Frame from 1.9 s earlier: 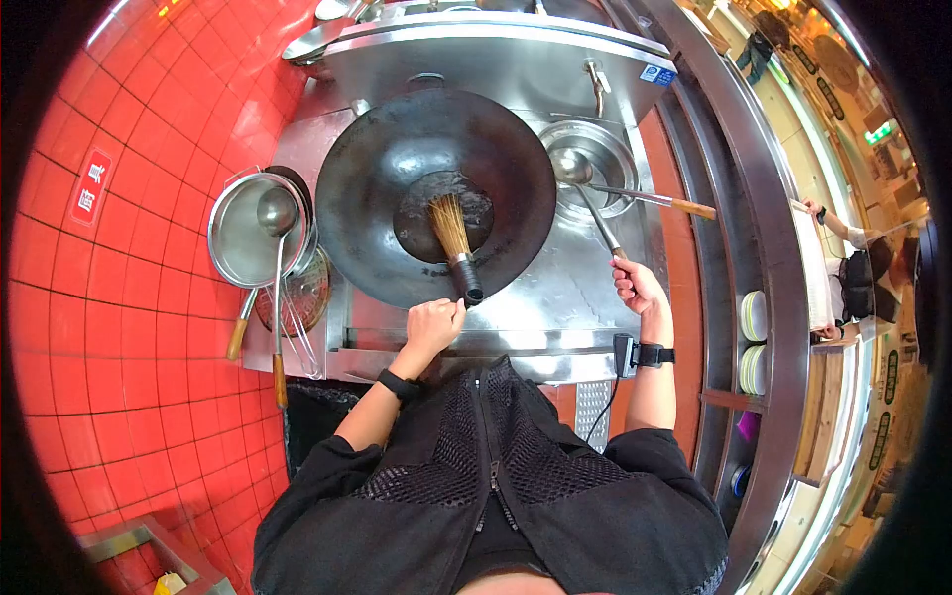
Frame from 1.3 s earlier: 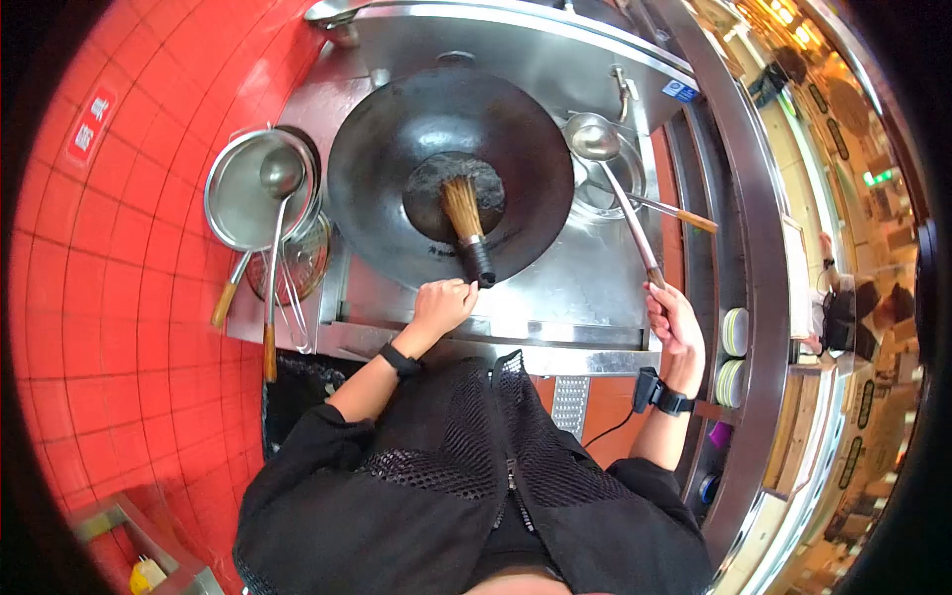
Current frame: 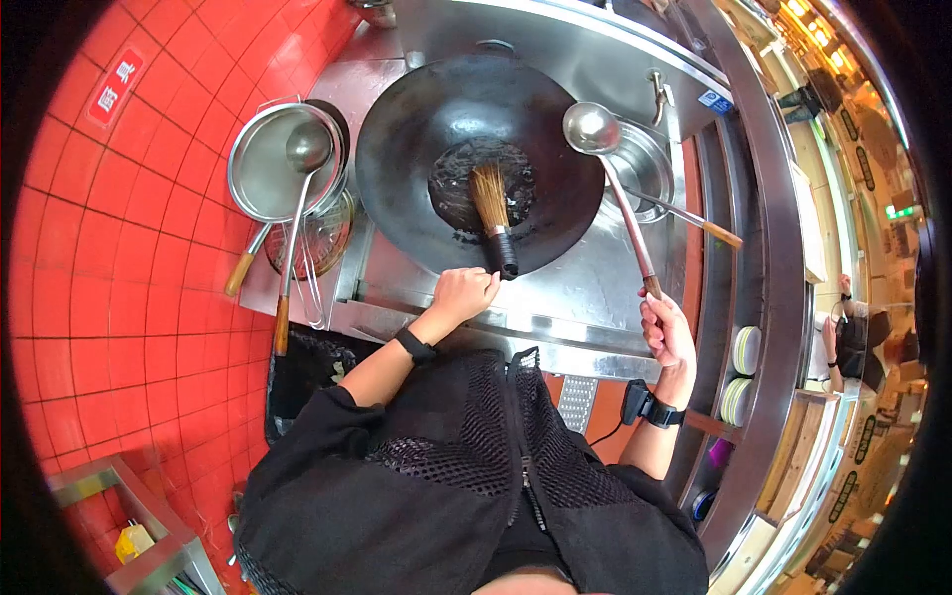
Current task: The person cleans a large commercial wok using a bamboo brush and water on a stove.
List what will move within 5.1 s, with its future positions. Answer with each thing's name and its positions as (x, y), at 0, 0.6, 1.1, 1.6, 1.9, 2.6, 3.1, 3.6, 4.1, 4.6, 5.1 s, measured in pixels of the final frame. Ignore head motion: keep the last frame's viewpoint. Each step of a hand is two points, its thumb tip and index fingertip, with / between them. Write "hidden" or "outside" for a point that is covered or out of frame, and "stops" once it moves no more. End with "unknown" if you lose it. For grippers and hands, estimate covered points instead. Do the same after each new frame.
long steel ladle with wooden grip: (619, 193) (645, 222) (631, 216) (640, 208) (654, 200) (546, 228) (552, 223) (547, 223) (551, 223) (560, 195) (511, 187)
right hand: (651, 288)/(645, 289) (638, 267)/(641, 274) (633, 260)/(635, 269) (656, 261)/(653, 268) (671, 271)/(665, 276) (595, 315)/(595, 312) (597, 315)/(607, 303) (579, 299)/(585, 297) (606, 324)/(608, 315) (594, 280)/(604, 272) (556, 263)/(565, 257)

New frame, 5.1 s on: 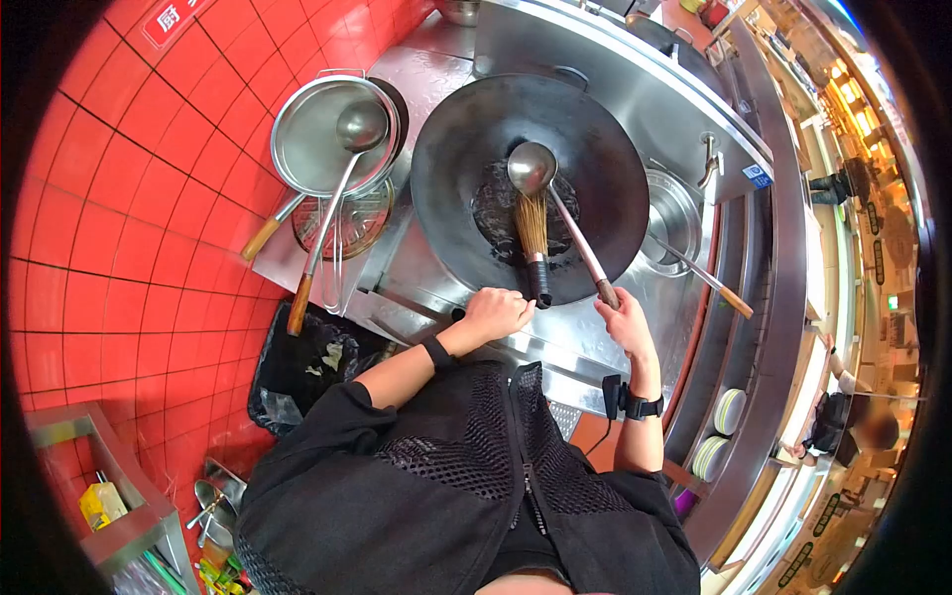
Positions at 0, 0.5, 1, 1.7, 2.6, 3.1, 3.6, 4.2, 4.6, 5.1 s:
long steel ladle with wooden grip: (568, 219) (545, 225) (575, 255) (619, 283) (682, 288) (663, 272) (678, 276) (696, 292) (638, 301) (589, 253)
large black wok: (530, 190) (526, 190) (526, 189) (543, 194) (560, 202) (563, 202) (560, 199) (535, 193) (524, 192) (523, 192)
right hand: (595, 301)/(602, 297) (584, 299)/(589, 299) (615, 369)/(614, 361) (619, 386)/(619, 377) (665, 338)/(665, 342) (646, 318)/(646, 323) (676, 319)/(672, 322) (701, 370)/(692, 369) (660, 412)/(650, 407) (596, 355)/(608, 345)

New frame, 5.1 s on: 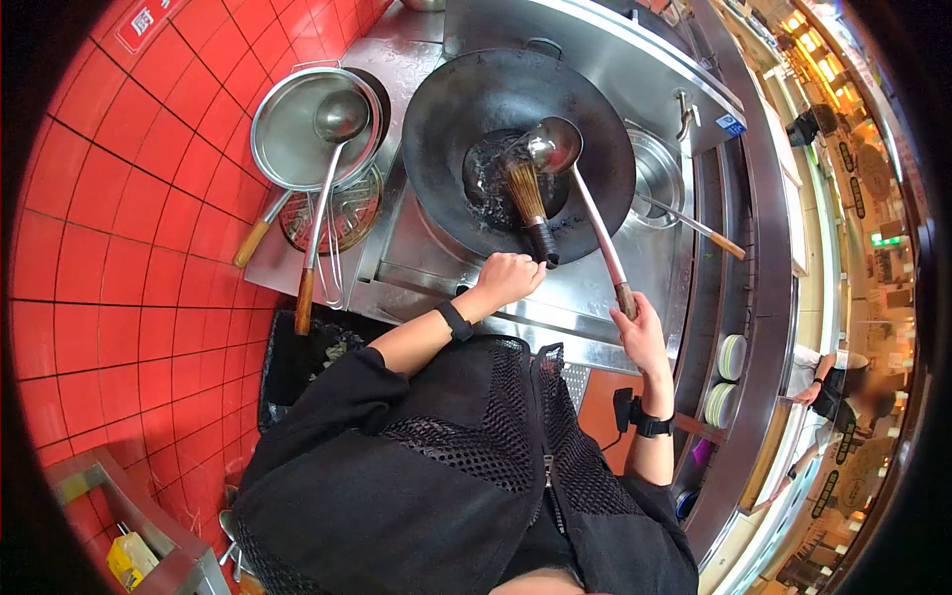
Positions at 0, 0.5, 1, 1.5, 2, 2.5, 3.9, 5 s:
long steel ladle with wooden grip: (591, 208) (597, 226) (701, 228) (658, 213) (650, 205) stops
large black wok: (518, 158) (528, 161) (547, 157) stops
right hand: (612, 306)/(621, 295) (623, 326)/(623, 320) (689, 307)/(687, 306) (651, 259)/(651, 265) (643, 239)/(644, 247) (643, 232)/(639, 242) (635, 241)/(638, 248) (626, 247)/(627, 253)

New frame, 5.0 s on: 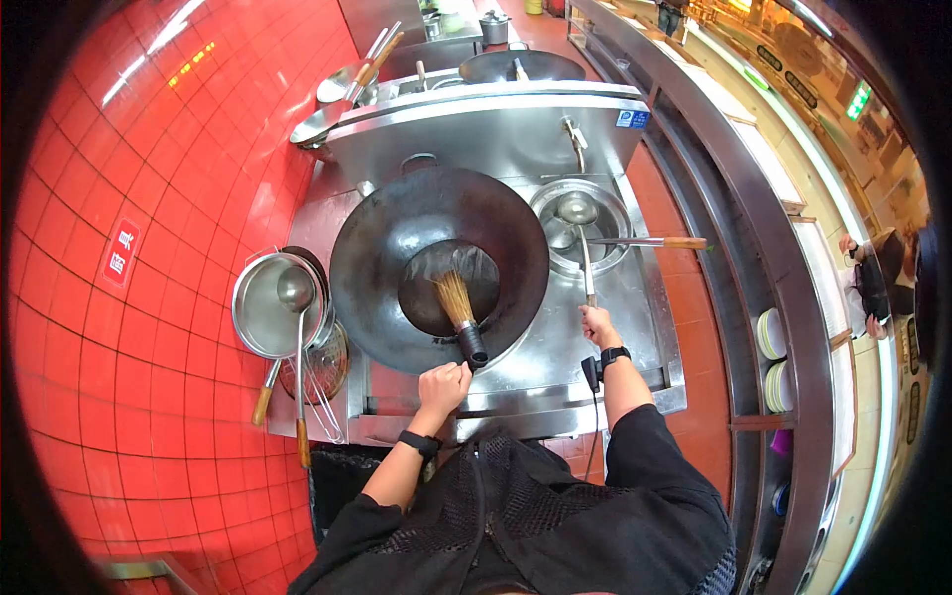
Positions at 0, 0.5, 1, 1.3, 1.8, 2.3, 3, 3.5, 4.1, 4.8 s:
long steel ladle with wooden grip: (585, 247) (586, 245) (585, 244) (587, 242) (588, 244) (583, 253) (581, 251) (581, 251) (581, 250) (573, 277)
right hand: (579, 303)/(584, 308) (576, 303)/(579, 309) (576, 304)/(577, 310) (575, 304)/(578, 310) (576, 305)/(579, 310) (576, 298)/(580, 304) (576, 295)/(583, 302) (575, 295)/(581, 303) (575, 294)/(582, 302) (587, 311)/(601, 318)

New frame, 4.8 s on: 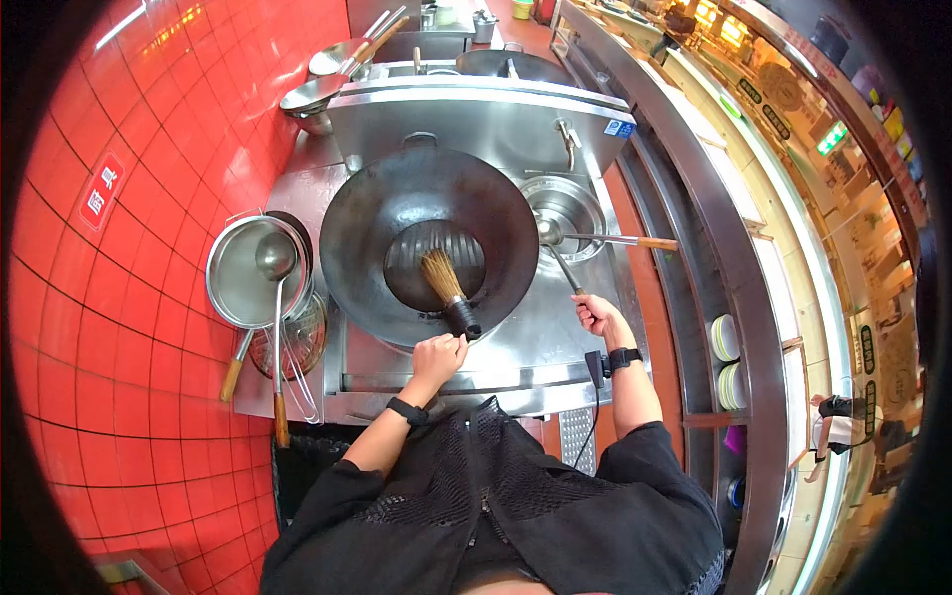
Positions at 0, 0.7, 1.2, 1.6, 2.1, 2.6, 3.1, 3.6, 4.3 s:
long steel ladle with wooden grip: (561, 260) (581, 261) (527, 297) (494, 294) (503, 278) (597, 248) (569, 238) (566, 241) (581, 254)
right hand: (572, 292)/(585, 299) (617, 323)/(627, 332) (591, 382)/(603, 385) (561, 372)/(574, 366) (561, 366)/(568, 367) (609, 313)/(616, 320) (581, 286)/(591, 289) (580, 275)/(591, 281) (636, 323)/(642, 334)

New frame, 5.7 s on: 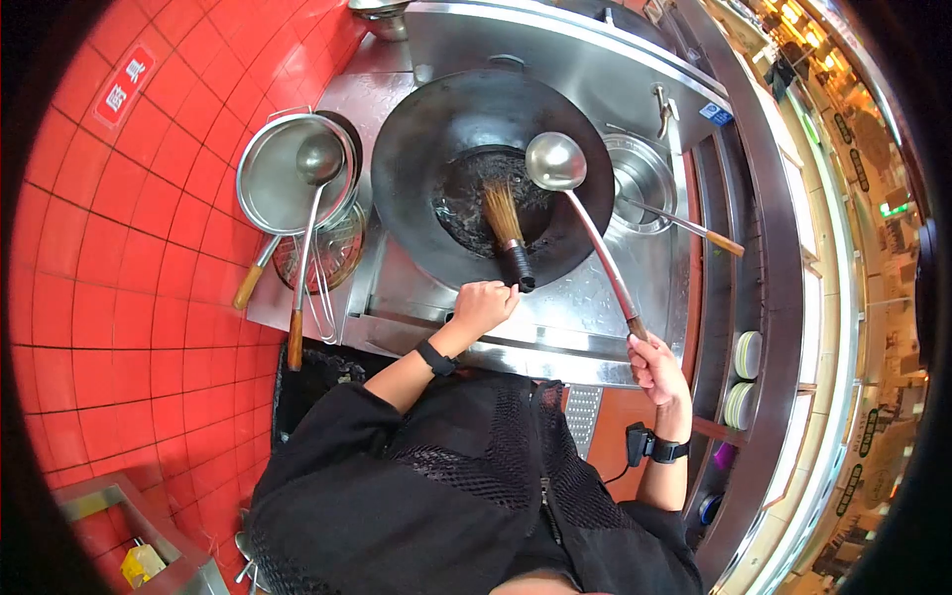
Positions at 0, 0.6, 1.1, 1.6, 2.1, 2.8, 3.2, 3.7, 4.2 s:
long steel ladle with wooden grip: (589, 226) (652, 215) (640, 211) (662, 224) (669, 266) (557, 235) (554, 239) (655, 232) (650, 219)
large black wok: (492, 181) (511, 179) (514, 179) (502, 182) (481, 182) (471, 186) (475, 183) (495, 184) (513, 182)
right hand: (637, 332)/(638, 339) (655, 269)/(659, 275) (650, 258)/(656, 267) (679, 276)/(683, 288) (704, 362)/(702, 373) (582, 332)/(592, 336) (581, 340)/(599, 335) (655, 329)/(656, 338) (652, 274)/(663, 276)

